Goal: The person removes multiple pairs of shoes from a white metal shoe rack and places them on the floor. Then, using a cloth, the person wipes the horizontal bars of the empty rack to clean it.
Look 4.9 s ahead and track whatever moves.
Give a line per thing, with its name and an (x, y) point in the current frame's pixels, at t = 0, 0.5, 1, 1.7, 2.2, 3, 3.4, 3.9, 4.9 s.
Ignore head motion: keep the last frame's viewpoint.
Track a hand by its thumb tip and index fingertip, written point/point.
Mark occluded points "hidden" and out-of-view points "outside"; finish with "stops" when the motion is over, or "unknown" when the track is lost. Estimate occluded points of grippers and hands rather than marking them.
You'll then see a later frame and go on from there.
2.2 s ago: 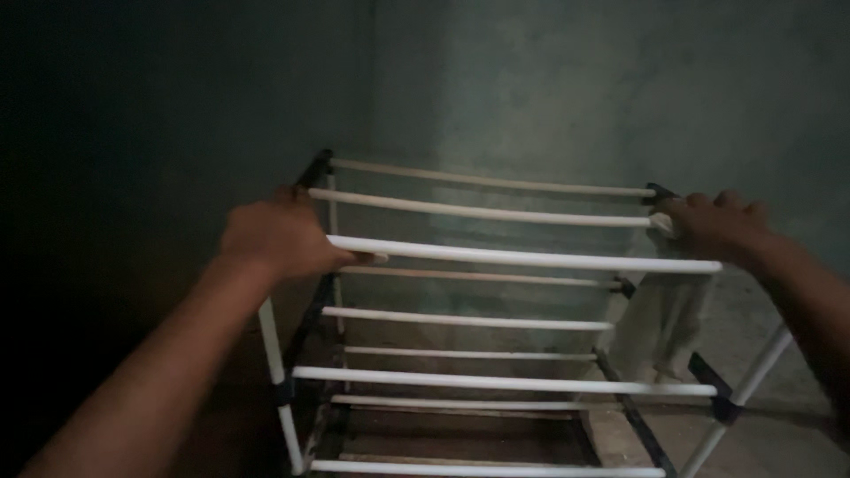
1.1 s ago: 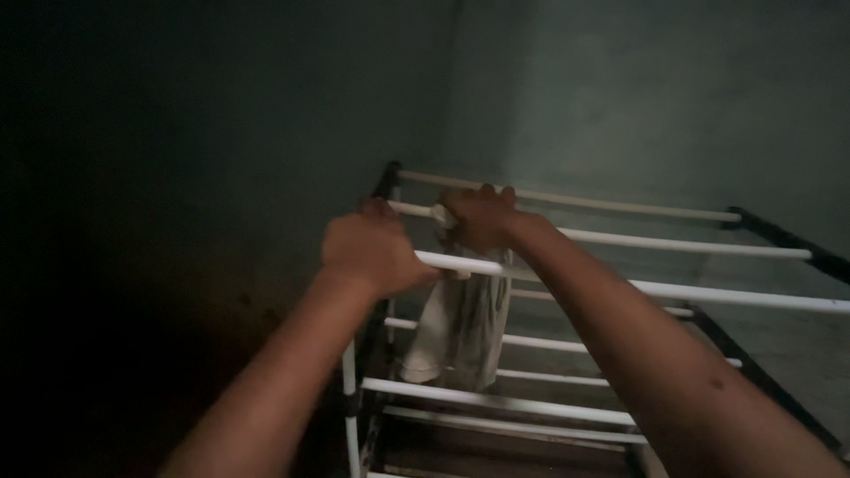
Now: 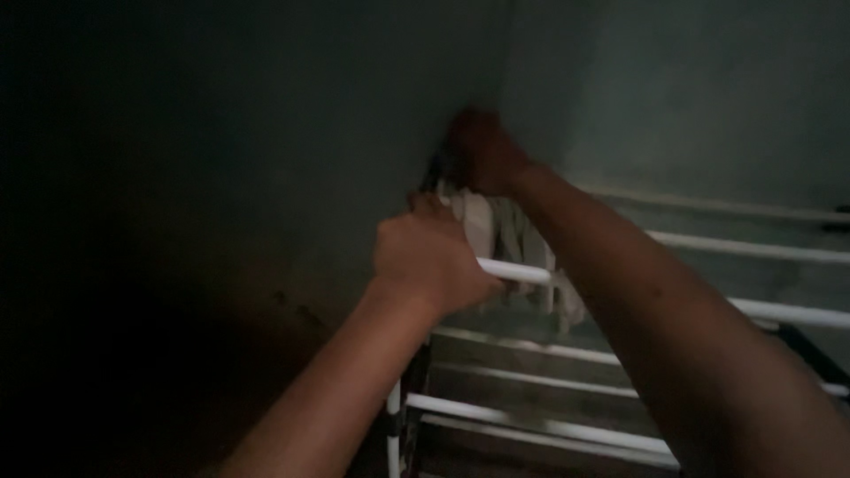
off-white cleaning cloth: (507, 242) (494, 236) (511, 220) (562, 228) (753, 283) outside outside outside (726, 419)
left hand: (507, 295)/(437, 213) (515, 288)/(435, 204) (512, 278)/(426, 208) (503, 268)/(425, 244) (495, 276)/(415, 235) (494, 270)/(416, 218) (519, 275)/(440, 240) (500, 267)/(424, 273) (506, 272)/(430, 295)
right hand: (451, 165)/(454, 143) (462, 167)/(458, 156) (516, 166)/(518, 151) (610, 195)/(593, 164) (806, 226)/(819, 218) outside outside (814, 314)/(849, 288) (669, 322)/(688, 276)

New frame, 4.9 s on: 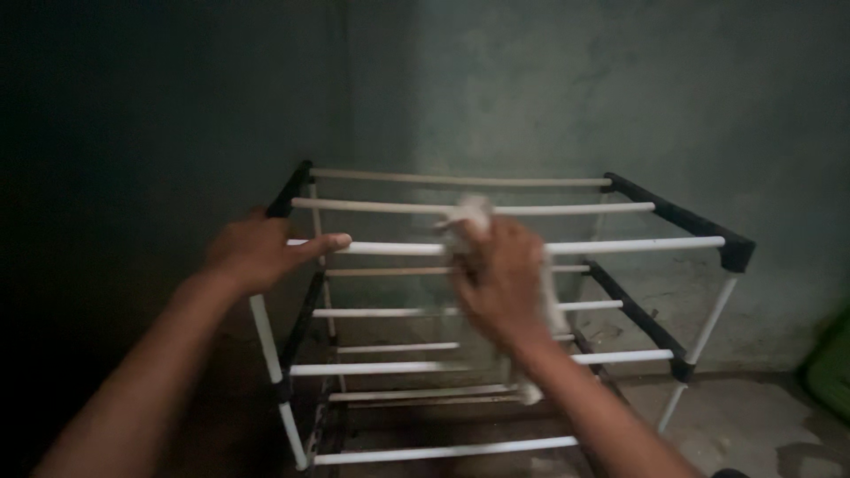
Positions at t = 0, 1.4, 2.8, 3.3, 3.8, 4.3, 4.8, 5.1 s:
off-white cleaning cloth: (494, 319) (612, 320) (445, 316) (350, 331) (417, 319) (529, 328) (483, 338) (491, 330)
left hand: (344, 243)/(289, 272) (344, 239)/(288, 266) (327, 184)/(303, 211) (338, 198)/(296, 222) (353, 262)/(284, 216) (337, 261)/(276, 208) (322, 263)/(260, 195) (308, 269)/(264, 189)
right hand: (458, 261)/(461, 226) (615, 272)/(618, 233) (379, 266)/(380, 222) (307, 270)/(304, 245) (397, 266)/(391, 226) (509, 267)/(516, 230) (430, 261)/(443, 229) (470, 268)/(472, 227)

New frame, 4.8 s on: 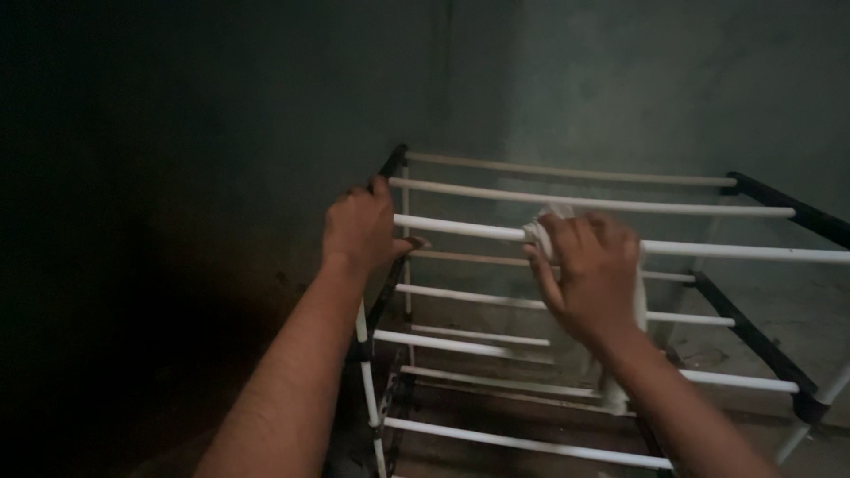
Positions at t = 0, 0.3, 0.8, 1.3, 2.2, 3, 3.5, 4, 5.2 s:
off-white cleaning cloth: (584, 339) (592, 332) (644, 336) (608, 333) (655, 336) (656, 335) (711, 334) (765, 336) (625, 324)
left hand: (420, 248)/(369, 182) (407, 254)/(373, 176) (403, 258)/(374, 179) (406, 258)/(373, 179) (429, 236)/(372, 194) (397, 249)/(363, 191) (411, 246)/(368, 193) (451, 247)/(372, 201) (444, 232)/(369, 204)
right hand: (531, 254)/(547, 222) (572, 265)/(578, 222) (626, 258)/(640, 227) (589, 266)/(595, 224) (628, 255)/(641, 227) (620, 250)/(639, 231) (715, 263)/(729, 221) (771, 257)/(805, 237) (602, 256)/(610, 222)

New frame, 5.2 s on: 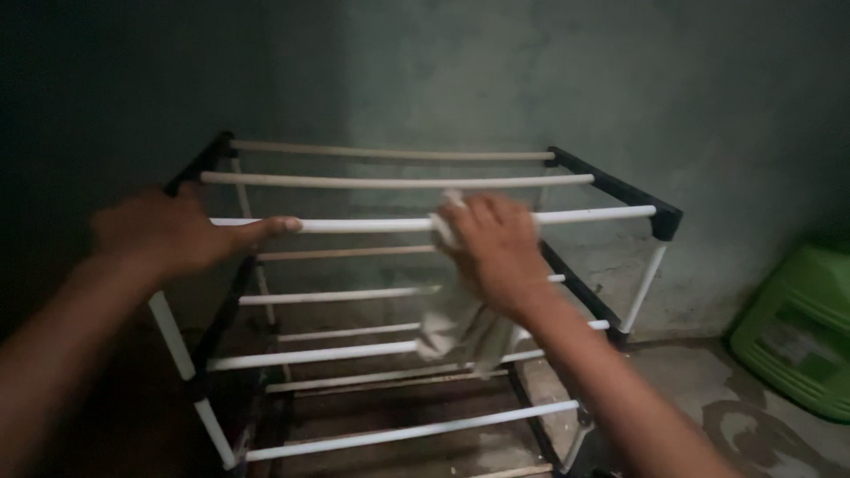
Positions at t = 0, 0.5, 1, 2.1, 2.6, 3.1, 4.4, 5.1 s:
off-white cleaning cloth: (465, 303) (603, 274) (678, 295) (634, 278) (643, 289) (612, 273) (387, 313) (564, 296)
left hand: (278, 230)/(185, 204) (281, 232)/(190, 219) (284, 225)/(209, 231) (317, 220)/(222, 234) (310, 223)/(216, 223) (309, 225)/(215, 249) (313, 231)/(214, 241) (311, 228)/(216, 240)
right hand: (440, 239)/(444, 205) (634, 224)/(618, 172) (663, 203)/(657, 188) (579, 170)/(579, 155) (569, 173)/(565, 154) (542, 172)/(537, 149) (397, 245)/(396, 212) (583, 225)/(592, 210)

